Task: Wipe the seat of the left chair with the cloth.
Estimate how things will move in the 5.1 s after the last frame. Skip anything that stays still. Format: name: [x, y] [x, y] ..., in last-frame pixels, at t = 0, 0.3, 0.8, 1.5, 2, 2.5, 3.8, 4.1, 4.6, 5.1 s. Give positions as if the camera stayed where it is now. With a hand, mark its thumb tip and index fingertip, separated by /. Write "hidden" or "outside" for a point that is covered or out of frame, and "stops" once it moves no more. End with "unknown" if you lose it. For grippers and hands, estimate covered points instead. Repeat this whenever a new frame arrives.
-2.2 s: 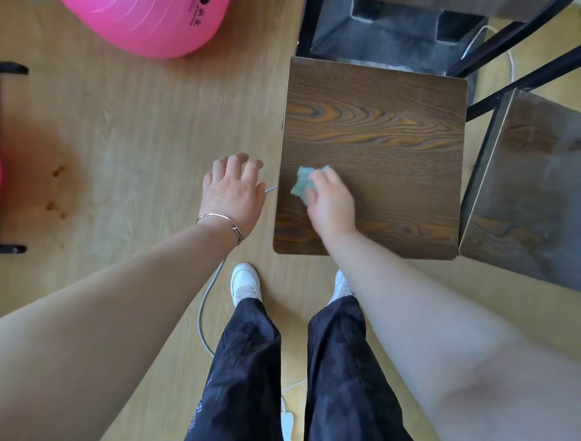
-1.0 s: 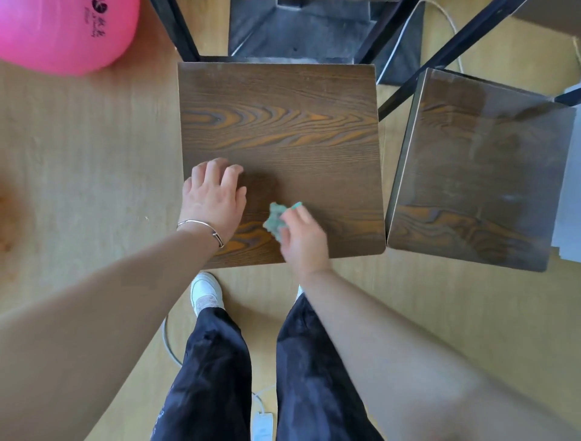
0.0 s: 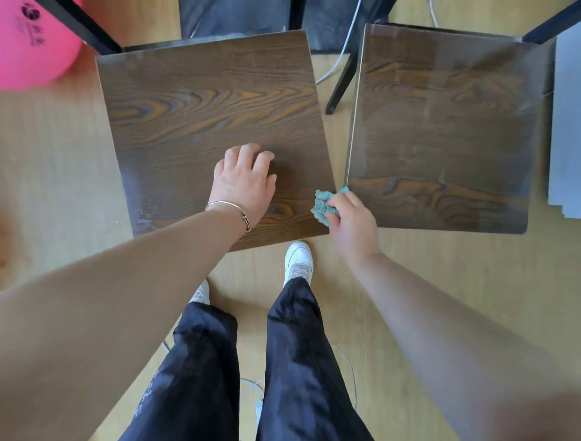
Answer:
small teal cloth: [327, 206] [272, 226] [127, 267] [309, 48] [262, 43] [114, 64] [163, 262] [189, 157] [197, 153] [199, 146]
left hand: [270, 176]/[267, 156] [232, 182]/[229, 160] [85, 201]/[76, 177] [175, 89]/[164, 69] [181, 73]/[167, 52] [91, 120]/[71, 104] [86, 219]/[79, 196] [99, 192]/[88, 168] [133, 169]/[121, 150] [156, 134]/[155, 127]
right hand: [334, 214]/[332, 210] [280, 234]/[279, 231] [132, 266]/[135, 267] [311, 29]/[316, 41] [263, 40]/[269, 42] [117, 61]/[120, 56] [164, 266]/[166, 257] [190, 166]/[192, 154] [184, 124]/[187, 118] [221, 133]/[222, 142]

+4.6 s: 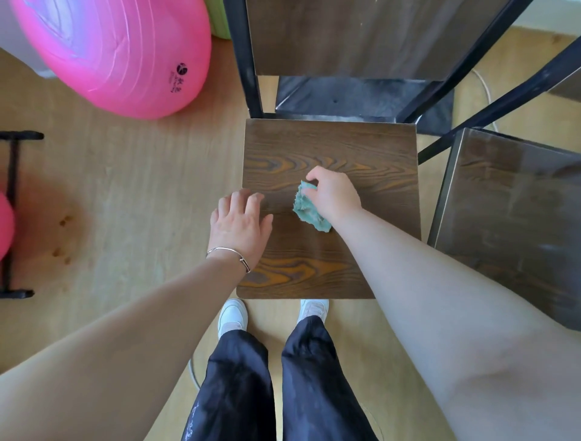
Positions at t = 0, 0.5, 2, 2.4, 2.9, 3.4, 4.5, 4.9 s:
small teal cloth: [310, 207] [321, 205] [348, 194] [325, 190] [343, 155] [340, 148] [394, 165] [347, 203]
left hand: [267, 215]/[257, 197] [290, 189]/[284, 181] [280, 202]/[277, 182] [270, 195]/[263, 175] [267, 180]/[260, 164] [264, 177]/[259, 161] [281, 197]/[275, 182] [269, 205]/[263, 191]
right hand: [308, 183]/[309, 178] [344, 198]/[340, 205] [374, 202]/[378, 207] [333, 180]/[329, 175] [345, 160]/[340, 161] [334, 155]/[340, 152] [398, 168]/[401, 158] [353, 209]/[351, 205]

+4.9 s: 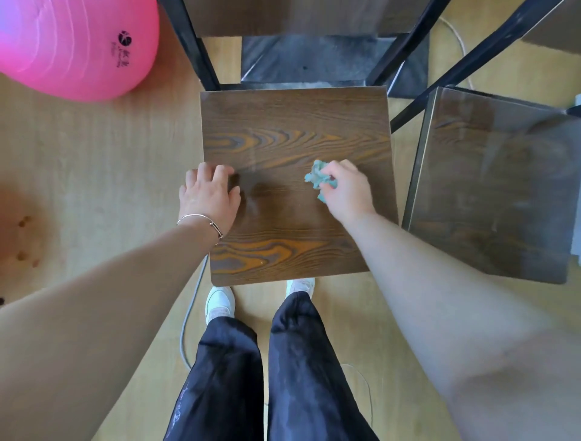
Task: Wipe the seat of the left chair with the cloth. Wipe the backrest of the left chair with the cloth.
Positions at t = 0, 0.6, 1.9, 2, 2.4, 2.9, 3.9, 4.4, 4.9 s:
small teal cloth: [320, 178] [298, 181] [317, 146] [280, 193] [363, 206] [283, 253] outside [175, 28] outside
left hand: [234, 187]/[228, 172] [204, 215]/[200, 196] [223, 188]/[217, 169] [223, 192]/[218, 173] [234, 229]/[224, 202] [184, 227]/[171, 202] outside outside outside
right hand: [326, 184]/[323, 179] [303, 187]/[302, 177] [323, 148]/[321, 144] [290, 202]/[284, 197] [366, 211]/[367, 203] [286, 260]/[284, 250] outside [182, 37]/[178, 30] outside

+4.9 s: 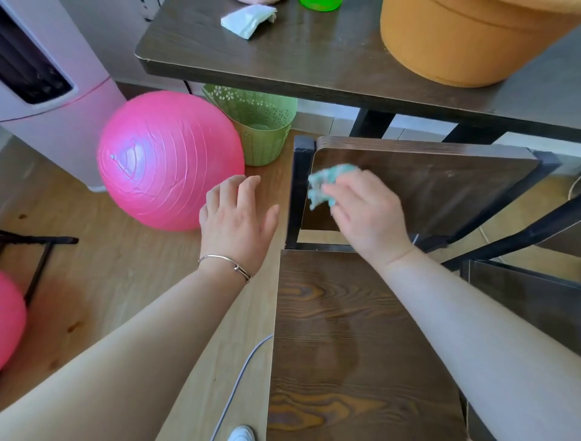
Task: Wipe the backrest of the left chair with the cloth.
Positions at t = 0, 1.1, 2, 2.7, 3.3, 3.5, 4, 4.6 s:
small teal cloth: [328, 184] [404, 164] [407, 240] [420, 240] [437, 236] [509, 185] [453, 235] [413, 257]
left hand: [273, 206]/[254, 180] [353, 230]/[330, 198] [375, 246]/[356, 214] [390, 242]/[368, 211] [406, 249]/[386, 216] [409, 253]/[388, 221] [391, 265]/[372, 238] [368, 275]/[350, 249]
right hand: [335, 193]/[332, 184] [415, 173]/[413, 158] [413, 256]/[410, 245] [428, 253]/[424, 243] [443, 253]/[440, 242] [520, 197]/[509, 187] [460, 246]/[457, 236] [418, 261]/[416, 252]

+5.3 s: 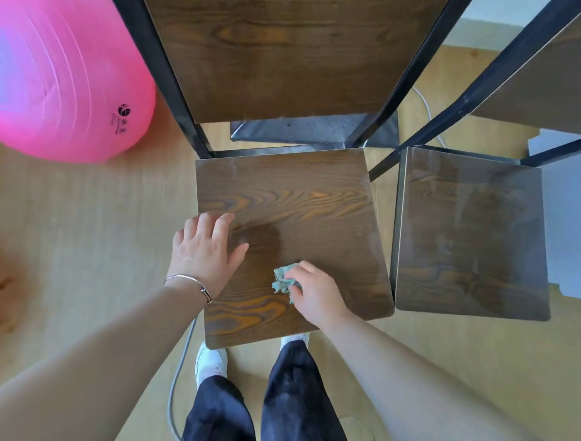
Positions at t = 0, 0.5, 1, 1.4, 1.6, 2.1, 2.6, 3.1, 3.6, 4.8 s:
small teal cloth: [286, 279] [359, 162] [366, 256] [299, 353] [293, 321] [281, 242] [223, 334] [296, 299] [198, 240] [212, 221]
left hand: [244, 244]/[225, 217] [288, 230]/[272, 205] [334, 246]/[321, 218] [314, 272]/[304, 243] [274, 262]/[261, 235] [209, 273]/[195, 246] [200, 298]/[187, 270] [191, 301]/[179, 273] [145, 255]/[128, 224] [161, 207]/[138, 188]
right hand: [295, 286]/[287, 280] [366, 164]/[360, 158] [375, 263]/[369, 258] [310, 356]/[302, 349] [302, 326]/[296, 319] [287, 247]/[286, 239] [236, 339]/[223, 331] [297, 307]/[294, 297] [202, 253]/[196, 241] [218, 229]/[213, 222]

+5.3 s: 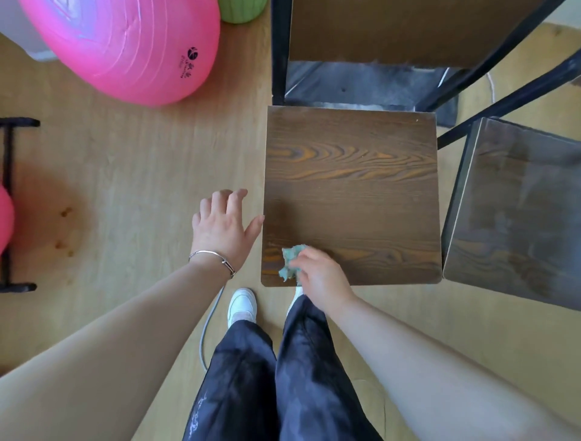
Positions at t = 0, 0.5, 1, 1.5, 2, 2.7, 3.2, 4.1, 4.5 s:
small teal cloth: [292, 262] [262, 236] [311, 279] [359, 220] [496, 129] outside outside outside outside
left hand: [257, 214]/[239, 191] [243, 231]/[227, 206] [254, 260]/[238, 232] [309, 216]/[290, 179] [425, 101]/[393, 41] outside outside outside outside
right hand: [301, 271]/[291, 264] [272, 245]/[264, 243] [321, 287]/[310, 277] [359, 224]/[374, 209] [507, 125]/[540, 81] outside outside outside outside

